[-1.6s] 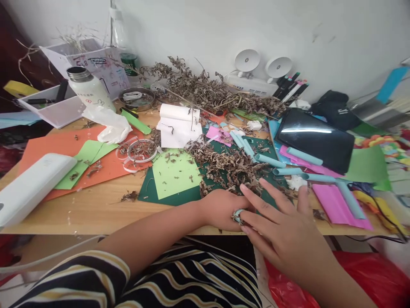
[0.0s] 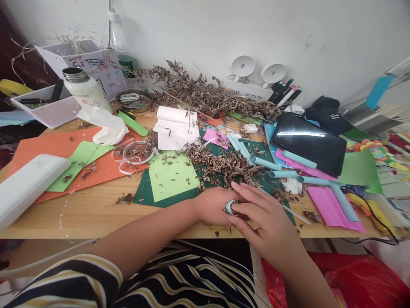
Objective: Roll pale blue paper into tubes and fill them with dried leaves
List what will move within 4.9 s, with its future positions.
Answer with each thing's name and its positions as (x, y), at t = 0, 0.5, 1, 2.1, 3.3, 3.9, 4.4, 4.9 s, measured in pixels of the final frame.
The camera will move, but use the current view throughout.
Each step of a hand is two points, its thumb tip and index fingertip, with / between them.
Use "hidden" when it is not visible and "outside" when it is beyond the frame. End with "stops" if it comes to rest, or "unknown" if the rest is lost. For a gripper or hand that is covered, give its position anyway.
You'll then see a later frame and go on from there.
left hand: (244, 222)/(247, 210) (240, 222)/(244, 215) (242, 218)/(242, 208) (240, 219)/(243, 210) (242, 218)/(236, 208) (242, 223)/(243, 214) (238, 221)/(240, 213) (242, 222)/(239, 212)
right hand: (236, 215)/(232, 210) (238, 208)/(237, 210) (238, 215)/(231, 204) (240, 211)/(239, 209) (238, 210)/(238, 199) (232, 218)/(232, 217) (237, 217)/(233, 216) (238, 214)/(235, 207)

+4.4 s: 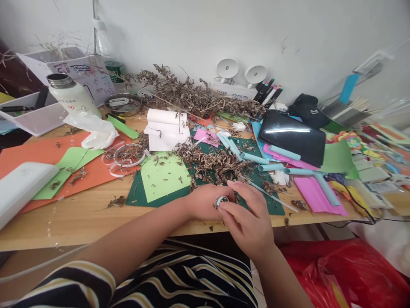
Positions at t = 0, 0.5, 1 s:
right hand: (226, 208)/(222, 206) (227, 206)/(224, 198) (229, 210)/(222, 203)

